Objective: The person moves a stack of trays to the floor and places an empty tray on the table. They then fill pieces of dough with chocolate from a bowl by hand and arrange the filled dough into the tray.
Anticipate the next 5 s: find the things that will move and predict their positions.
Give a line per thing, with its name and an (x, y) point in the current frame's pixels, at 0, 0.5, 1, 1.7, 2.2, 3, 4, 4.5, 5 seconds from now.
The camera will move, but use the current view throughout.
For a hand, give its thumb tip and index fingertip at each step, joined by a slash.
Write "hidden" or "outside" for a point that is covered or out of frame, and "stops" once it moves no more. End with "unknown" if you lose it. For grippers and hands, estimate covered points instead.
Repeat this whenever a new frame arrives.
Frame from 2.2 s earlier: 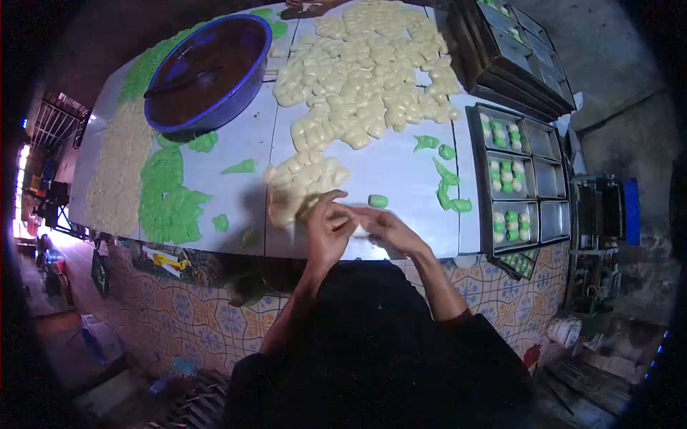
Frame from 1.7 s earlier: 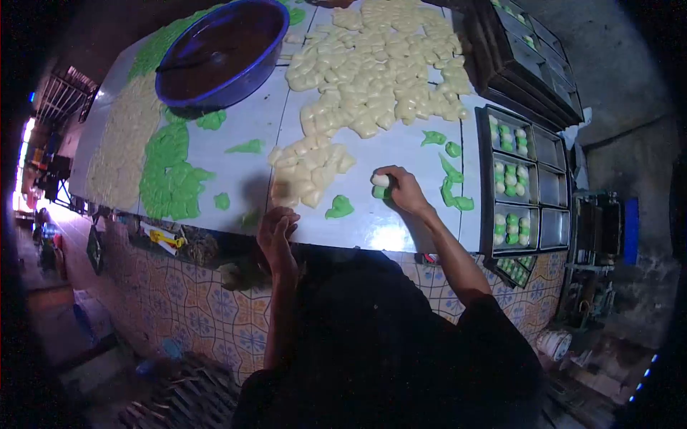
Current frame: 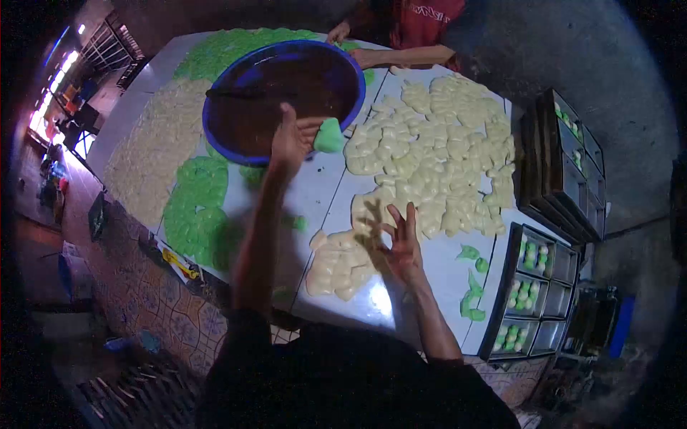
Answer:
cream dough ball: hidden hidden hidden hidden (414, 292) (566, 268) hidden hidden (561, 267)
green dough ball: hidden hidden hidden hidden (412, 304) hidden hidden hidden (559, 274)
green dough piece: (330, 136) (339, 172) (400, 280) (422, 302) (417, 281) (564, 262) stops
left hand: (288, 116)/(327, 121) (306, 123)/(345, 161) (397, 286)/(401, 267) (401, 316)/(396, 286) (403, 285)/(403, 272) (447, 289)/(449, 283) (401, 299)/(400, 285) (408, 298)/(410, 286) (379, 314)/(382, 309)
right hand: (411, 259)/(409, 200) (383, 227)/(389, 203) (405, 287)/(408, 273) (419, 307)/(418, 289) (423, 287)/(427, 271) (565, 263)/(567, 253) (561, 261)/(566, 252) (554, 270)/(561, 258) (492, 320)/(494, 309)

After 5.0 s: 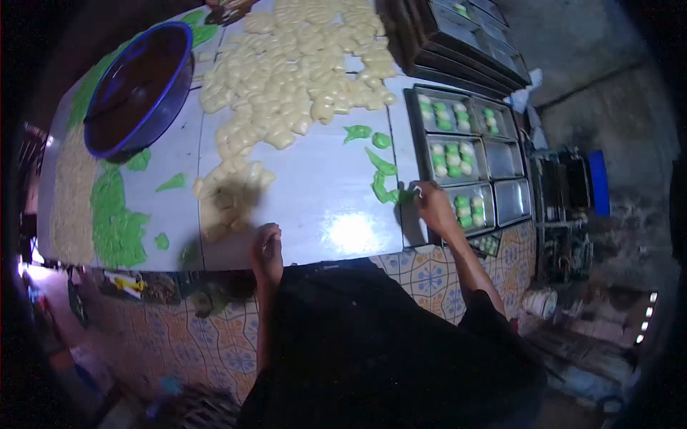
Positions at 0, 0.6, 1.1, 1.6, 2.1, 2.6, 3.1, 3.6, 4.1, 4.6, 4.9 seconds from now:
green dough piece: (380, 189) (291, 212) (242, 213) (224, 174) (211, 141) (257, 199) (294, 221) (286, 216) (277, 212) hidden hidden
cream dough piece: hidden hidden hidden hidden hidden hidden hidden (195, 204) (166, 192) (222, 186) (211, 185)
left hand: (276, 232)/(276, 225) (272, 228)/(271, 206) (218, 212)/(226, 201) (141, 72)/(151, 82) (162, 121)/(206, 126) (254, 194)/(260, 193) (264, 223)/(257, 210) (185, 204)/(184, 180) (165, 198)/(162, 184) (225, 191)/(223, 180) (179, 188)/(198, 166)
right hand: (416, 193)/(412, 179) (292, 228)/(290, 206) (205, 222)/(204, 195) (214, 155)/(228, 126) (227, 139)/(216, 145) (261, 193)/(258, 182) (296, 225)/(292, 194) (204, 197)/(188, 195) (324, 141)/(313, 141) (223, 177)/(220, 164) (200, 198)/(197, 160)

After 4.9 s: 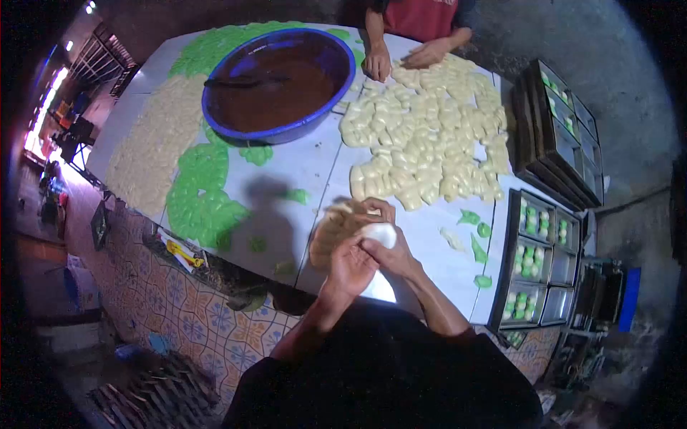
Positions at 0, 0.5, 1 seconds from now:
cream dough piece: (379, 235) (300, 118) (374, 193)
left hand: (345, 224)/(369, 212) (309, 73)/(307, 91) (344, 166)/(364, 177)
right hand: (366, 243)/(365, 204) (393, 198)/(406, 167) (385, 198)/(379, 195)

